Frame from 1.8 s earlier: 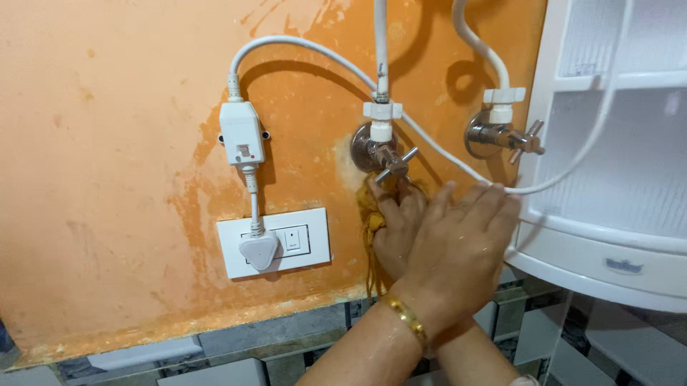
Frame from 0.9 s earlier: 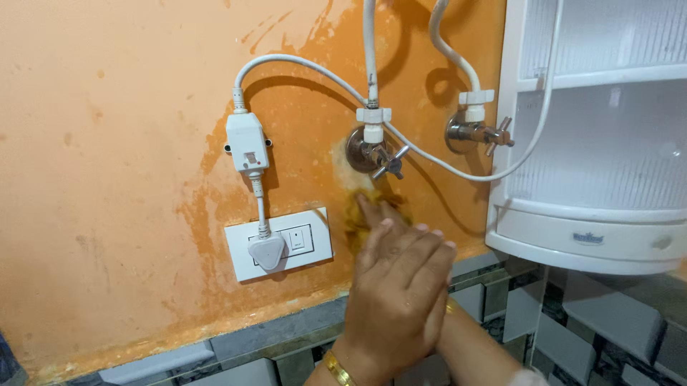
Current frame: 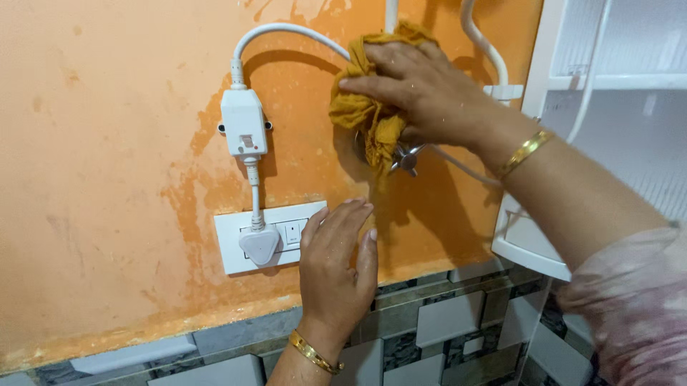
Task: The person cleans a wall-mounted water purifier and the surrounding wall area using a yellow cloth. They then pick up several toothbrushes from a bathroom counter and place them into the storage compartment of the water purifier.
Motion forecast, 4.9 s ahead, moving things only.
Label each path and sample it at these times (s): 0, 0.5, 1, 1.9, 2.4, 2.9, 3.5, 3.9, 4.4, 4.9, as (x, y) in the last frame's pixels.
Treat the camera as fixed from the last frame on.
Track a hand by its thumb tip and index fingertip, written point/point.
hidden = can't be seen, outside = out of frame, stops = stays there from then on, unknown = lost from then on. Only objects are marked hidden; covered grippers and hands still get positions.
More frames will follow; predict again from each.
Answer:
yellow cloth: (367, 96) (364, 97) (410, 104) outside (373, 61) (403, 56) (441, 50) outside (553, 143) (479, 75)
left hand: (369, 234)/(369, 209) (372, 229)/(372, 206) (373, 219)/(373, 193) (380, 210)/(378, 187) (398, 217)/(397, 196) (408, 210)/(409, 187) (419, 176)/(419, 138) (416, 175)/(415, 145) (417, 178)/(416, 150) (417, 183)/(420, 155)
right hand: (399, 139)/(345, 84) (381, 108)/(360, 76) (428, 95)/(426, 68) (443, 25)/outside (425, 66)/(428, 34) unknown

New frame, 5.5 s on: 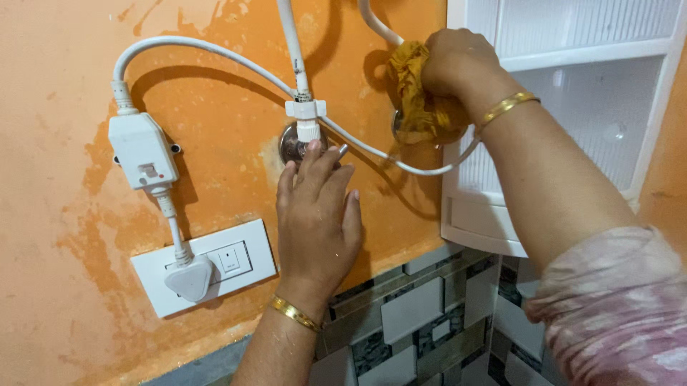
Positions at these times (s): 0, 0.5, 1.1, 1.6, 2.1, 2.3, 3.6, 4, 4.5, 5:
yellow cloth: (416, 91) (409, 126) (328, 292) (191, 340) outside outside outside hidden hidden hidden
left hand: (352, 195)/(350, 170) (315, 227)/(316, 199) (260, 344)/(259, 324) outside/(151, 378) outside outside outside unknown
right hand: (431, 75)/(435, 63) (422, 132)/(423, 117) (324, 302)/(341, 260) (175, 376)/(164, 334) outside outside outside unknown

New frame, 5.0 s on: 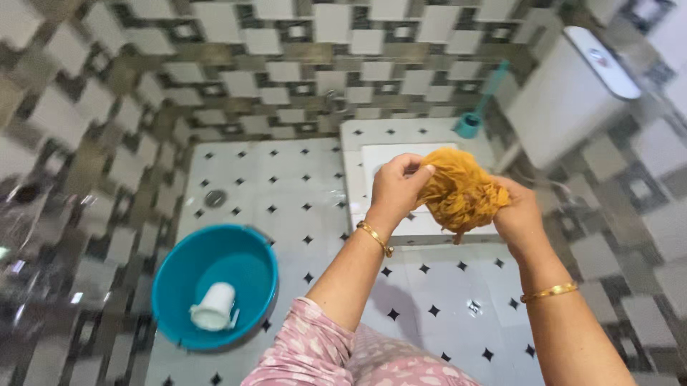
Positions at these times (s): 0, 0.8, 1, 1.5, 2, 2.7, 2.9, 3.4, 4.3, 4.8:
yellow cloth: (462, 191) (345, 190) (335, 178) (277, 133) (202, 24) outside outside hidden hidden outside
left hand: (430, 169)/(427, 167) (286, 168)/(289, 170) (282, 150)/(284, 151) (267, 106)/(263, 104) (182, 26)/(171, 14) outside outside outside (103, 107)/(94, 105) (172, 93)/(169, 91)
right hand: (474, 199)/(474, 182) (373, 196)/(367, 189) (367, 198)/(357, 177) (284, 143)/(278, 91) (209, 35)/(192, 18) outside outside outside (153, 91)/(140, 100) (232, 55)/(224, 57)

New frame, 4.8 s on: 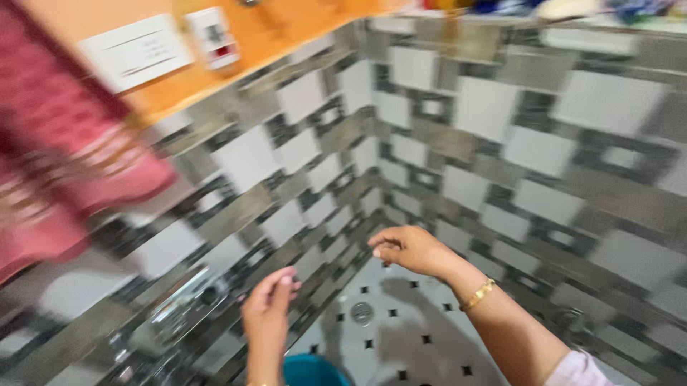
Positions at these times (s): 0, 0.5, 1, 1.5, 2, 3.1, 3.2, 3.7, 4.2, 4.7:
left hand: (286, 279)/(290, 269) (385, 221)/(387, 215) (476, 153)/(476, 145) (516, 106)/(520, 102) (506, 84)/(512, 80) outside outside outside outside outside
right hand: (378, 254)/(374, 246) (516, 184)/(507, 177) (559, 120)/(550, 118) (573, 115)/(566, 114) (553, 101)/(551, 100) outside outside outside outside outside

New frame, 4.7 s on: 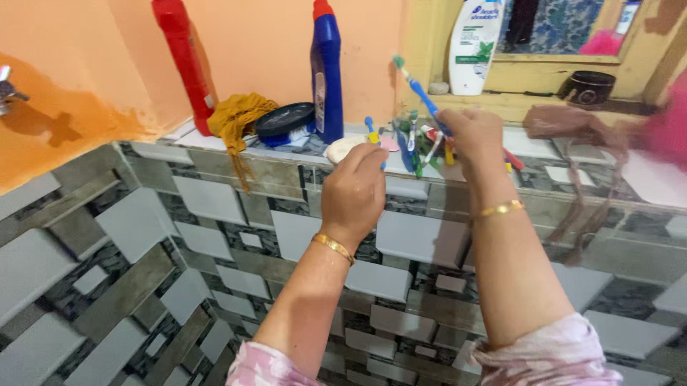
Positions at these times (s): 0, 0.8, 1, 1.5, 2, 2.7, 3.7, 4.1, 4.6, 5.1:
small blue and yellow toothbrush: (374, 138) (167, 239) (100, 284) outside hidden hidden hidden hidden hidden hidden
blue and white toothbrush with green bristles: (427, 102) (205, 202) (154, 234) outside hidden hidden hidden hidden hidden hidden
left hand: (379, 166)/(387, 153) (201, 262)/(190, 250) (167, 297)/(150, 288) outside unknown
right hand: (443, 114)/(446, 128) (253, 238)/(242, 243) (196, 279)/(181, 274) outside unknown

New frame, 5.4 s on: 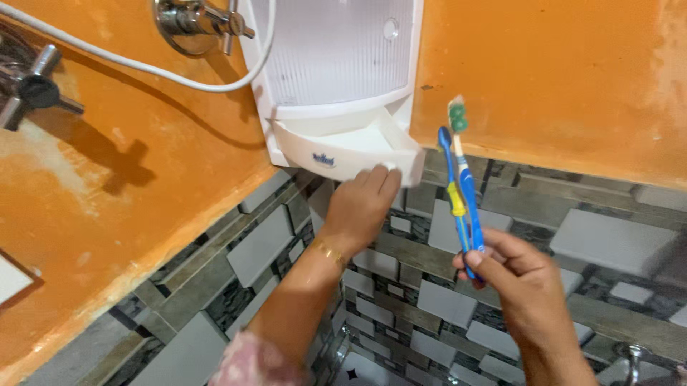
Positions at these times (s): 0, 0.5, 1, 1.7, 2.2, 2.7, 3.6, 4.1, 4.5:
small blue and yellow toothbrush: (456, 199) (325, 134) (297, 143) (260, 154) (260, 154) hidden hidden hidden hidden
blue and white toothbrush with green bristles: (469, 193) (332, 123) (299, 149) (296, 162) stops
white plastic swing-out drawer: (343, 154) (305, 174) (287, 181) (281, 177) (274, 169) stops
translucent ribbed cabinet door: (335, 48) (335, 48) (335, 48) (335, 48) (335, 48) (335, 48) (318, 29) (309, 38) (303, 26)
left hand: (384, 194)/(394, 177) (311, 226)/(316, 210) (304, 231)/(309, 213) (304, 228)/(305, 216) (366, 292)/(373, 282) (341, 272)/(344, 256) (290, 218)/(287, 197) (298, 184)/(292, 160) (305, 188)/(300, 161)
right hand: (473, 253)/(467, 230) (363, 166)/(362, 148) (312, 162)/(318, 152) (320, 144)/(327, 136) (396, 192)/(394, 191) (343, 47)/(380, 12) (337, 72)/(369, 16) outside outside

